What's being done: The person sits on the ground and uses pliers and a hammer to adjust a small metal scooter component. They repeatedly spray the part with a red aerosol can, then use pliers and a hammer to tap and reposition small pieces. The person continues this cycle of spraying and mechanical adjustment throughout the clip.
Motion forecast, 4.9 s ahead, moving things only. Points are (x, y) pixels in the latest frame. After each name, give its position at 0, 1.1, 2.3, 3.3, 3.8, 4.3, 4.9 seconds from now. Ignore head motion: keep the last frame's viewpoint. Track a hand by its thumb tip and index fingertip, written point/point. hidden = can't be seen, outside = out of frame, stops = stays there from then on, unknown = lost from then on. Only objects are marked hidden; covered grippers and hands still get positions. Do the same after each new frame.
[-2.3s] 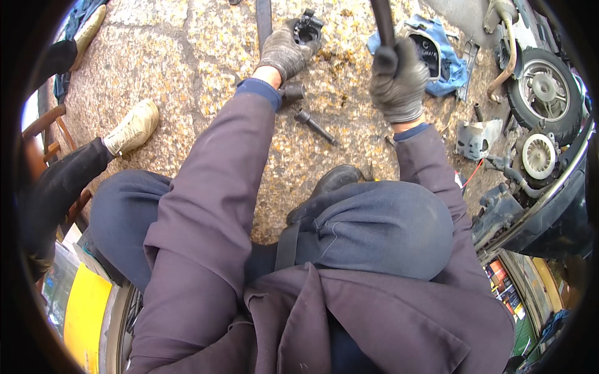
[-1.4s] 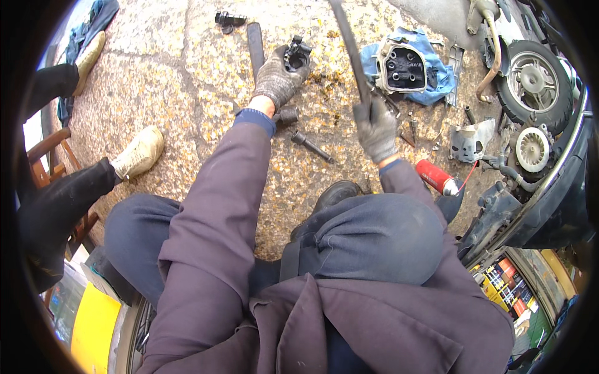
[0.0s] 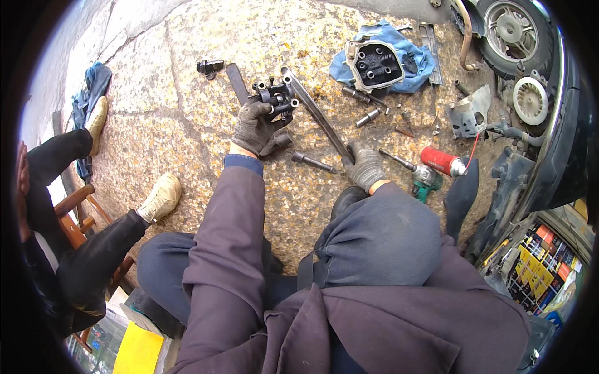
black metal rocker arm assembly: (277, 99) (267, 92) (282, 90) stops
long flat steel pry bar: (320, 119) (318, 116) (276, 123) (279, 108) (275, 110) (282, 110) (284, 109)
yellow-handled pliers: hidden hidden hidden (369, 164) (314, 111) (296, 107) (282, 98)
left hand: (268, 109)/(277, 90) (284, 98)/(262, 91) (280, 105)/(278, 105) (284, 113)/(276, 114) (280, 111)/(271, 112) (290, 112)/(278, 111) (290, 109)/(281, 115)
right hand: (345, 159)/(350, 146) (344, 161)/(350, 147) (320, 166)/(324, 154) (371, 164)/(363, 144) (325, 127)/(319, 91) (306, 109)/(307, 109) (313, 112)/(307, 92)

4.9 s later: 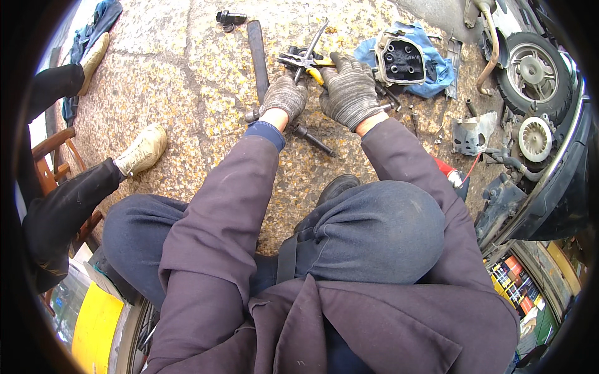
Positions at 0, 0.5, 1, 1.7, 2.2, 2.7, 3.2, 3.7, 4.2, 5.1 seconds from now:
black metal rocker arm assembly: (299, 59) (299, 59) (293, 65) (292, 62) (288, 50) (287, 48) (287, 40) (283, 41) stops
long flat steel pry bar: (296, 80) (296, 80) (317, 40) (319, 39) (316, 32) (312, 40) (311, 38) (313, 38) (287, 74) (296, 135)
yellow-handled pliers: (309, 65) (304, 64) (299, 71) (297, 72) (293, 66) (297, 69) (298, 67) (299, 62) (305, 50) (303, 55)
left hand: (303, 81)/(291, 86) (303, 84)/(290, 79) (301, 83)/(277, 59) (301, 83)/(282, 63) (297, 69)/(279, 54) (301, 79)/(282, 61) (298, 78)/(281, 57) (293, 81)/(276, 60) (295, 92)/(277, 81) (276, 92)/(253, 81)
right hand: (329, 90)/(327, 68) (316, 86)/(317, 67) (316, 87)/(313, 47) (311, 92)/(307, 53) (305, 91)/(303, 53) (314, 86)/(299, 50) (313, 91)/(297, 50) (308, 86)/(300, 43) (312, 82)/(312, 37) (315, 81)/(318, 47)

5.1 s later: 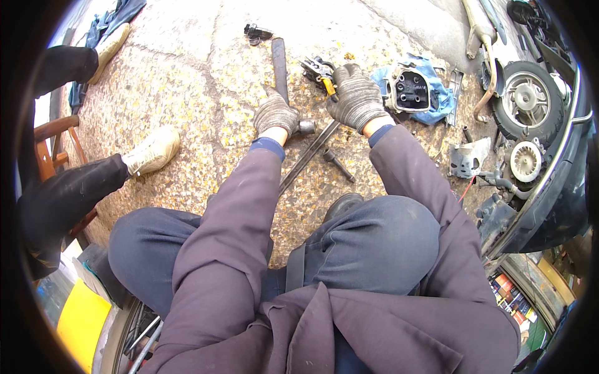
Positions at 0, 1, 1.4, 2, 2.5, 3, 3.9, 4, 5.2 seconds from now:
yellow-handled pliers: (324, 78) (344, 64) (325, 68) (321, 70) (318, 69) (314, 67) (304, 63) (304, 62) (294, 68)
ball-peen hammer: (281, 82) (311, 110) (309, 90) (308, 90) (307, 83) (298, 87) (291, 78) (291, 78) (269, 94)
left hand: (292, 110)/(270, 96) (311, 132)/(304, 126) (315, 108)/(307, 109) (308, 109)/(290, 97) (303, 104)/(285, 88) (297, 104)/(283, 91) (290, 96)/(281, 89) (289, 95)/(281, 88) (290, 68)/(292, 49)
right hand: (333, 103)/(338, 72) (347, 93)/(352, 71) (334, 97)/(339, 73) (330, 103)/(336, 73) (327, 99)/(331, 74) (324, 100)/(326, 76) (317, 94)/(319, 72) (318, 94)/(319, 73) (302, 72)/(299, 36)

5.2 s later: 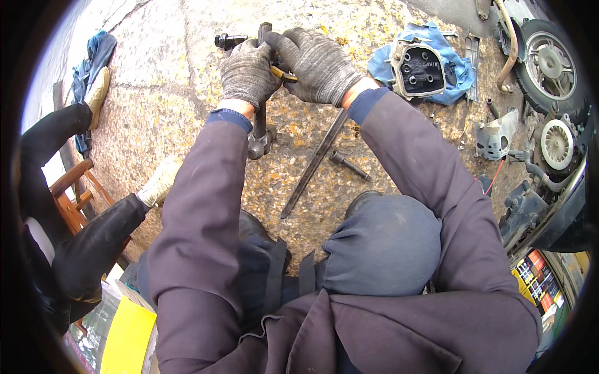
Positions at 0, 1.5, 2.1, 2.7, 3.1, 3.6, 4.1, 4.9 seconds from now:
long flat steel pry bar: (321, 152) (303, 79) (296, 75) (329, 38) (313, 39) (314, 48) (324, 97) (333, 172)
yellow-handled pliers: (278, 72) (256, 64) (259, 63) (251, 63) (251, 63) (251, 64) (257, 73) (266, 124)
ball-peen hammer: (260, 105) (255, 104) (257, 106) (257, 109) (258, 109) (258, 111) (246, 98) (258, 93)
left hand: (276, 70)/(273, 49) (262, 75)/(244, 59) (258, 72)/(242, 54) (259, 74)/(238, 52) (258, 77)/(236, 51) (255, 79)/(237, 52) (259, 80)/(239, 65) (267, 124)/(234, 107)
right hand: (286, 76)/(269, 39) (369, 142)/(371, 137) (338, 127)/(346, 131) (347, 120)/(340, 117) (339, 117)/(337, 117) (326, 115)/(330, 118) (343, 145)/(356, 143) (293, 106)/(289, 105)

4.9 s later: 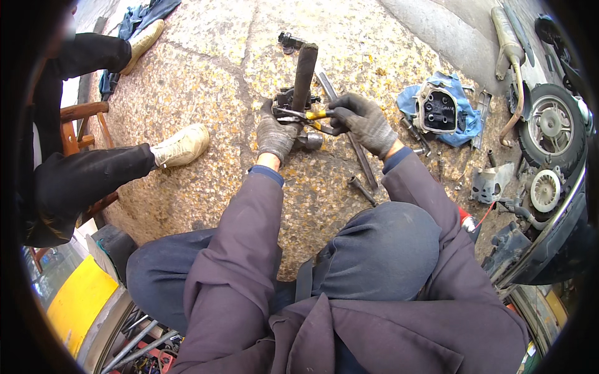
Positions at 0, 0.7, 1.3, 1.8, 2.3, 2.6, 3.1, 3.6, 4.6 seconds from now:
black metal rocker arm assembly: (290, 101) (288, 94) (288, 94) (304, 101) (324, 105) (330, 104) (321, 104) (310, 93) (310, 95)
yellow-handled pliers: (311, 116) (334, 172) (332, 166) stops
ball-peen hammer: (301, 93) (301, 100) (259, 154) (255, 136) (257, 132) (257, 132) (257, 132) (257, 125) (250, 147)
left hand: (298, 124)/(272, 100) (303, 131)/(267, 100) (286, 159)/(284, 156) (276, 138)/(271, 137) (311, 104)/(303, 92) (317, 104)/(308, 91) (297, 103)/(295, 98) (276, 143)/(258, 142) (275, 134)/(272, 134)
right hand: (335, 110)/(330, 109) (342, 173)/(348, 162) (307, 100)/(295, 81) (316, 107)/(313, 92) (335, 115)/(329, 100) (338, 116)/(335, 101) (327, 114)/(331, 97) (312, 109)/(324, 82) (336, 174)/(342, 155)

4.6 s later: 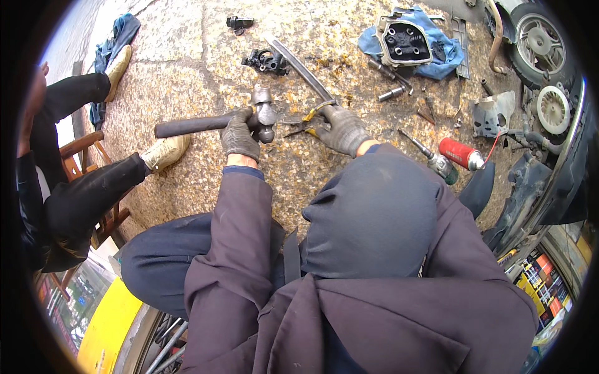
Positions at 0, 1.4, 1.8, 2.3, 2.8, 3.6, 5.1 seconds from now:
yellow-handled pliers: (305, 123) (305, 123) (305, 123) (305, 123) (306, 128) (258, 60) (247, 65)
ball-peen hammer: (213, 123) (253, 84) (254, 67) (264, 62) (261, 62) (260, 50) (241, 47)
left hand: (246, 110)/(244, 111) (269, 110)/(267, 112) (282, 95)/(272, 95) (273, 90)/(263, 89) (269, 90)/(260, 93) (265, 88)/(259, 87) (263, 77)/(257, 76)
right hand: (316, 133)/(319, 114) (338, 131)/(351, 117) (348, 130)/(356, 117) (326, 134)/(321, 115) (321, 138)/(318, 126) (284, 74)/(280, 55) (277, 74)/(258, 49)

